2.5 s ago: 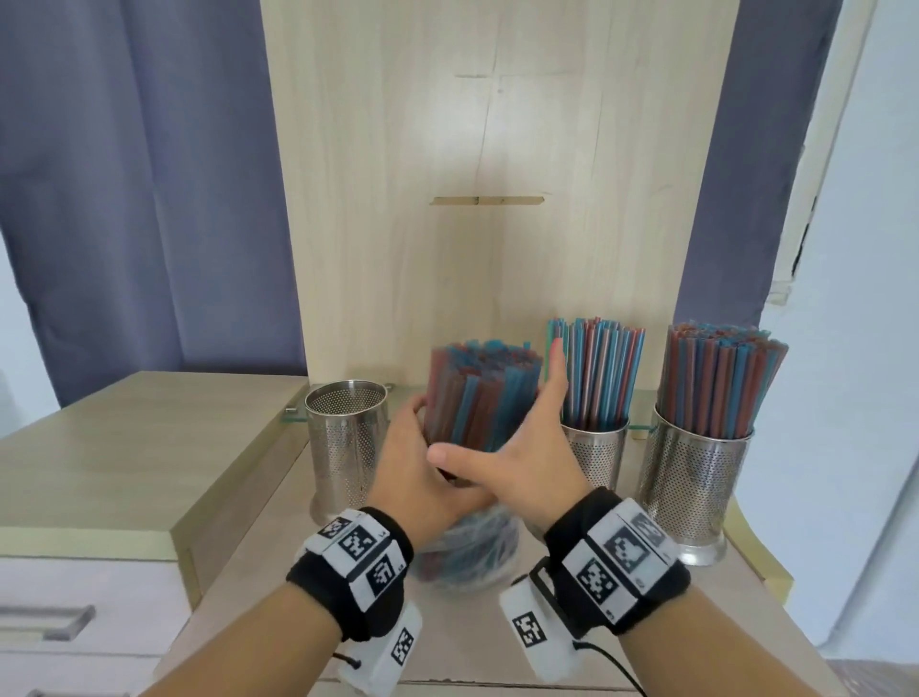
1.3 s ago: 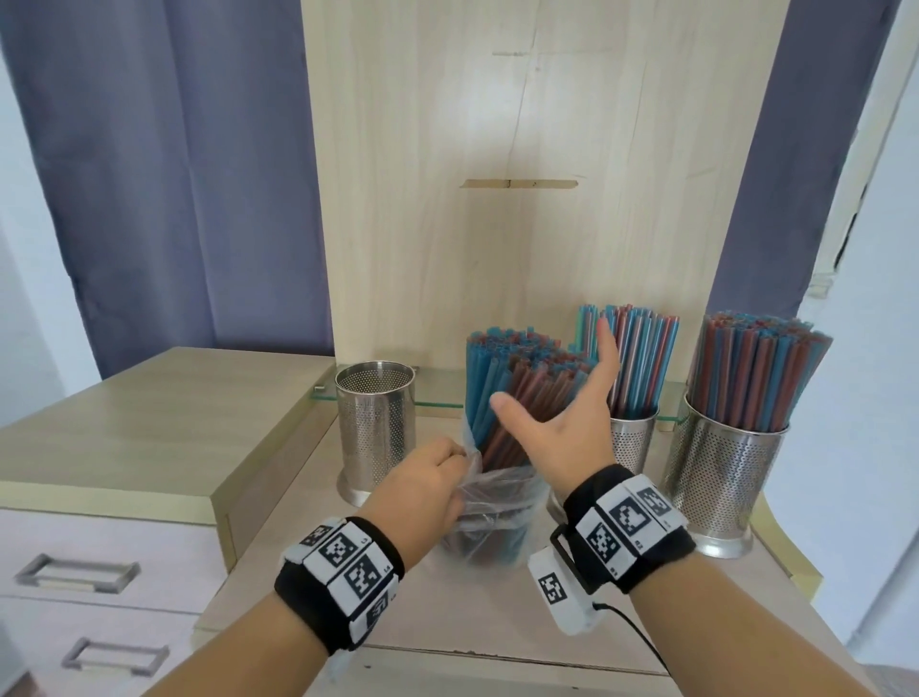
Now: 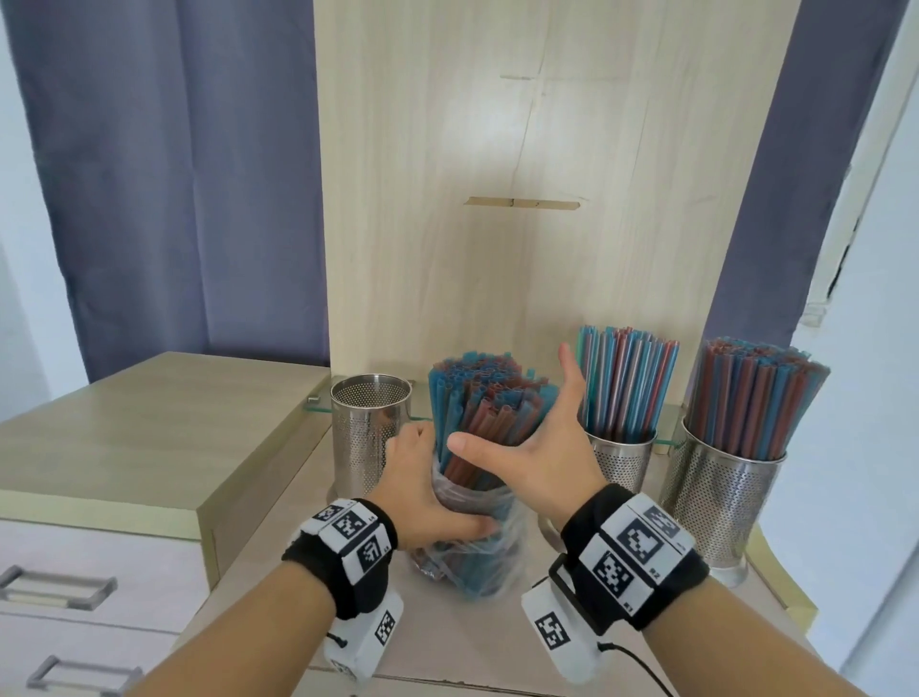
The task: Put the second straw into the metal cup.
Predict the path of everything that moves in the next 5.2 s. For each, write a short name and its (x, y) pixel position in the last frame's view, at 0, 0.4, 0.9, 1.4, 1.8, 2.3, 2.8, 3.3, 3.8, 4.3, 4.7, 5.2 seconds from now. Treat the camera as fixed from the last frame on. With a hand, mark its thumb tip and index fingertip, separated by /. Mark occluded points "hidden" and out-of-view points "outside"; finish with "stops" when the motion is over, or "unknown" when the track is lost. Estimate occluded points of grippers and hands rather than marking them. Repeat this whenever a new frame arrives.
clear plastic bag of red and blue straws: (481, 471) (471, 462) (465, 458) (479, 459) stops
bunch of mostly blue straws: hidden hidden hidden hidden hidden hidden (533, 428) (549, 395) (579, 343) (664, 369) (620, 499) (665, 397)
left hand: (497, 522)/(471, 427) (504, 507)/(451, 396) (482, 499)/(447, 380) (492, 492)/(461, 387) (490, 489)/(462, 393) (491, 490)/(458, 392) (491, 491)/(460, 396) (488, 491)/(460, 406) (490, 489)/(462, 401) (485, 480)/(455, 399) (484, 478)/(452, 391) (485, 479)/(449, 386)
right hand: (451, 442)/(558, 338) (446, 412)/(563, 324) (443, 415)/(511, 321) (472, 400)/(547, 323) (482, 412)/(514, 382) (501, 393)/(517, 380) (528, 370)/(529, 381) (551, 325)/(551, 326) (594, 249)/(603, 250) (659, 270)/(676, 279) (603, 431)/(612, 430) (638, 327)/(646, 338)

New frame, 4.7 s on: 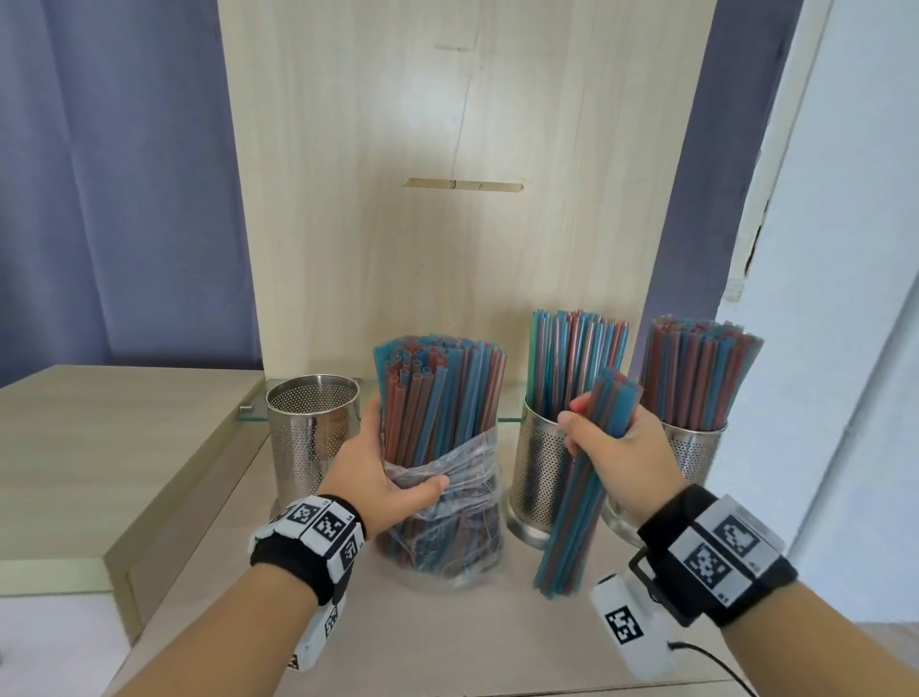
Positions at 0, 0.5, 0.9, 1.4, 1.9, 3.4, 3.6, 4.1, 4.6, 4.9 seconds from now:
clear plastic bag of red and blue straws: (441, 458) (439, 458) (441, 457) (442, 456) (445, 455) (443, 454) (444, 454) (449, 449) (451, 420) (453, 411)
bunch of mostly blue straws: (586, 484) (630, 379) (608, 292) (572, 382) (564, 393) hidden hidden hidden hidden hidden
left hand: (445, 476)/(405, 387) (447, 478)/(401, 382) (445, 479)/(401, 383) (445, 477)/(402, 385) (443, 478)/(402, 388) (441, 478)/(391, 383) (441, 475)/(388, 381) (440, 475)/(376, 378) (445, 452)/(396, 378) (448, 440)/(398, 379)
right hand: (563, 416)/(572, 415) (597, 308)/(607, 320) (582, 237)/(591, 243) (547, 340)/(553, 348) (527, 338)/(567, 276) (551, 414)/(589, 372) (535, 468)/(588, 387) (520, 466)/(584, 385) stops

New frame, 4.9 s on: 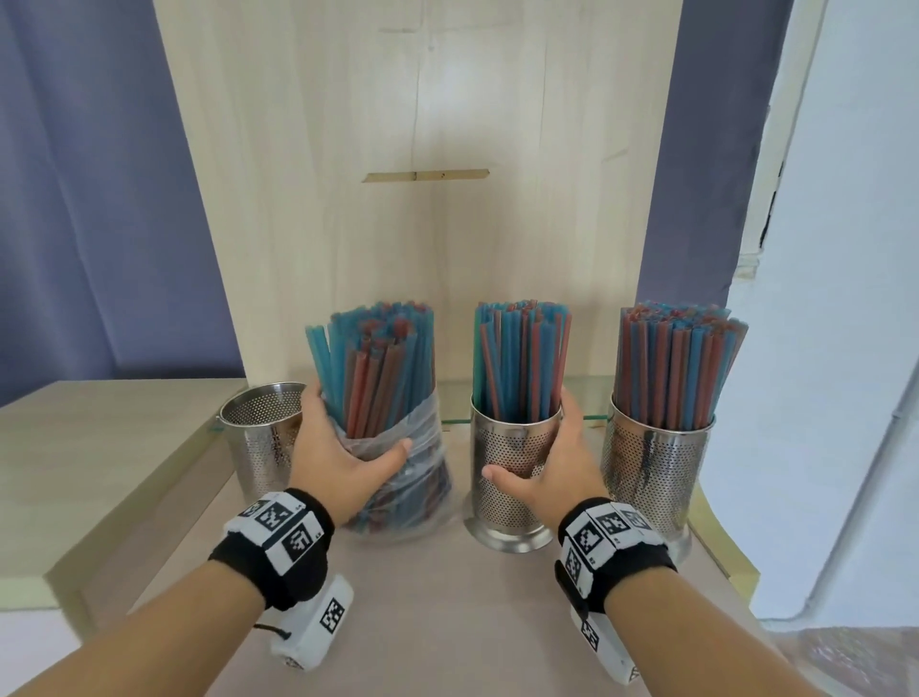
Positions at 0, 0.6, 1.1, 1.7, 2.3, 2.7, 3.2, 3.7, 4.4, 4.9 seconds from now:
clear plastic bag of red and blue straws: (385, 421) (408, 424) (421, 424) (422, 432) (438, 429) stops
bunch of blue and red straws: hidden hidden hidden hidden hidden hidden hidden hidden (376, 411) (371, 387)
left hand: (405, 447)/(351, 385) (412, 451)/(395, 419) (441, 398)/(361, 340) (418, 371)/(340, 321) (553, 381)/(502, 303) (571, 363)/(474, 259) (547, 361)/(475, 297) (405, 374)/(336, 321) (393, 356)/(376, 362) (375, 299)/(364, 317)

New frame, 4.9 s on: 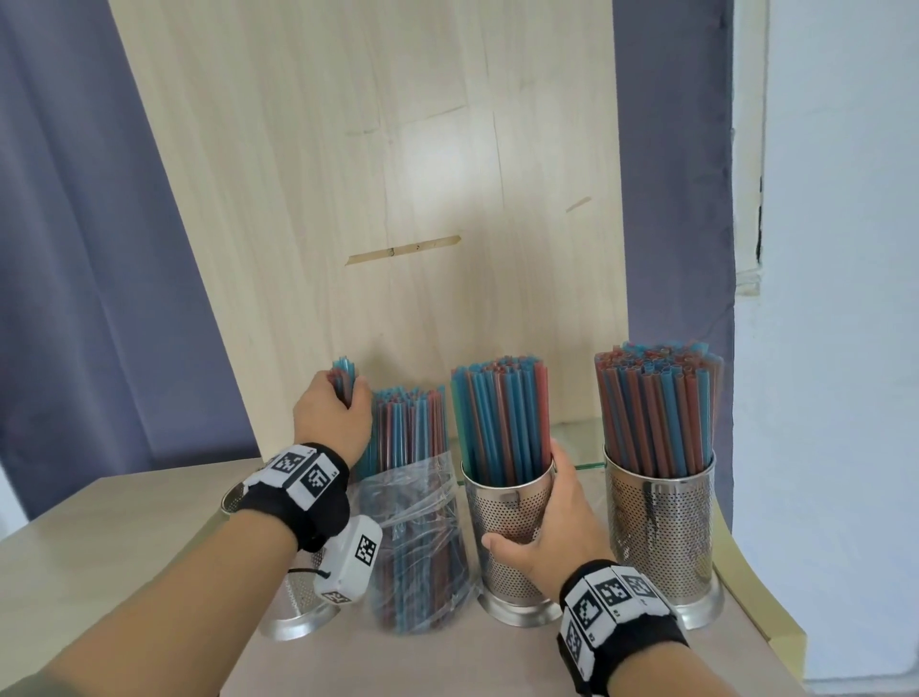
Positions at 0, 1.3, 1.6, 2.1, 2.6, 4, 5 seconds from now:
bunch of blue and red straws: (362, 460) (218, 272) (268, 302) (388, 500) (416, 538) (445, 379) (494, 453)
left hand: (358, 374)/(351, 392) (113, 134)/(132, 163) (174, 137)/(186, 162) (382, 366)/(377, 379) (422, 452)/(398, 437) (444, 309)/(445, 335) (489, 389)/(446, 346)

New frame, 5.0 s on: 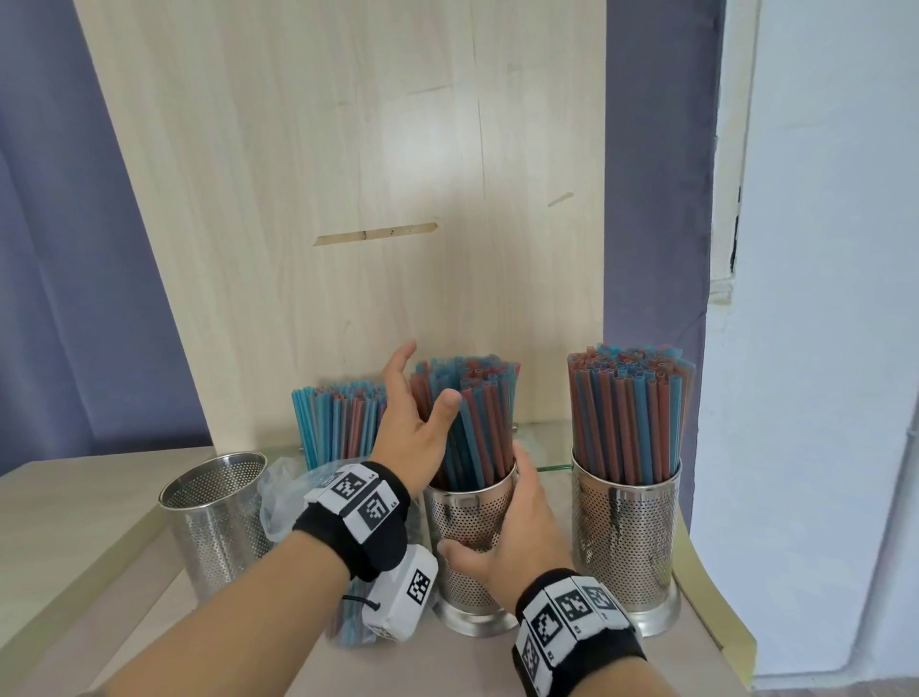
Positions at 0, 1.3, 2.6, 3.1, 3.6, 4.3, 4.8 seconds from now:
clear plastic bag of red and blue straws: (337, 481) (337, 481) (356, 515) (338, 535) stops
bunch of blue and red straws: hidden hidden hidden hidden (326, 479) (274, 396) (193, 367)
left hand: (457, 386)/(415, 338) (503, 407)/(409, 346) (401, 428)/(294, 402) (342, 412)/(331, 423) (326, 404)/(326, 417) (253, 290)/(257, 305) (150, 222)/(153, 255)

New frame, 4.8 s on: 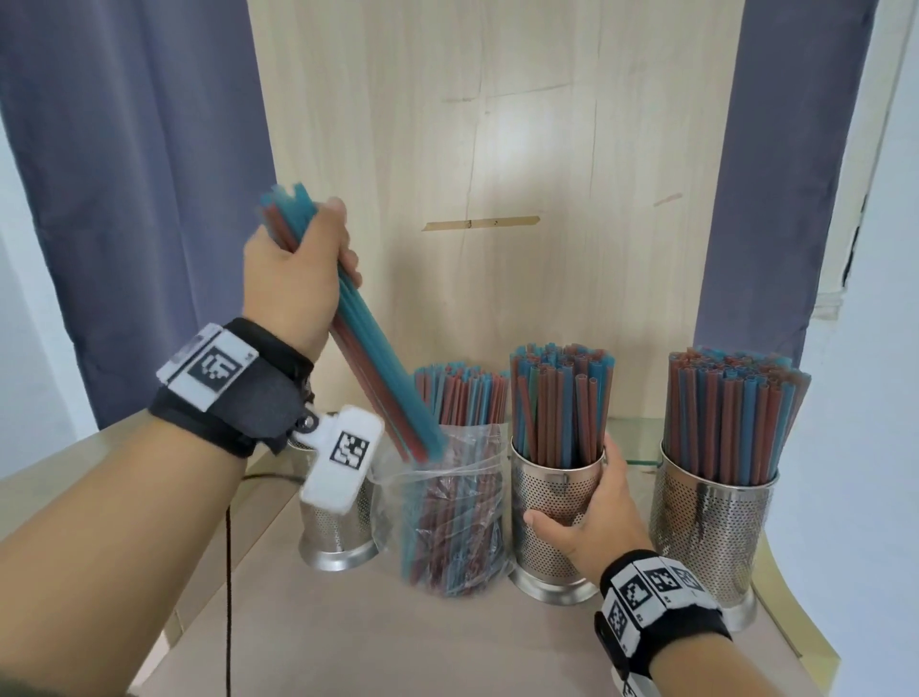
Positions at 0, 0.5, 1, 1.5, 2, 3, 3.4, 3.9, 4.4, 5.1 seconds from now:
bunch of blue and red straws: (356, 328) (418, 527) (418, 526) (420, 526) (523, 339) (518, 338) (520, 358) (539, 402) (550, 442) hidden
left hand: (338, 204)/(341, 232) (436, 435)/(428, 452) (428, 433)/(420, 450) (443, 431)/(433, 449) (549, 231)/(537, 250) (522, 237)/(516, 255) (526, 269)/(517, 281) (560, 327)/(545, 336) (574, 367)/(537, 306) (510, 456)/(401, 406)
right hand: (526, 517)/(598, 428) (526, 456)/(635, 378) (540, 425)/(619, 365) (556, 437)/(583, 404) (558, 451)/(597, 406) (573, 463)/(584, 422) (532, 493)/(587, 424) (528, 495)/(586, 423) (533, 498)/(591, 429) (535, 500)/(595, 442)

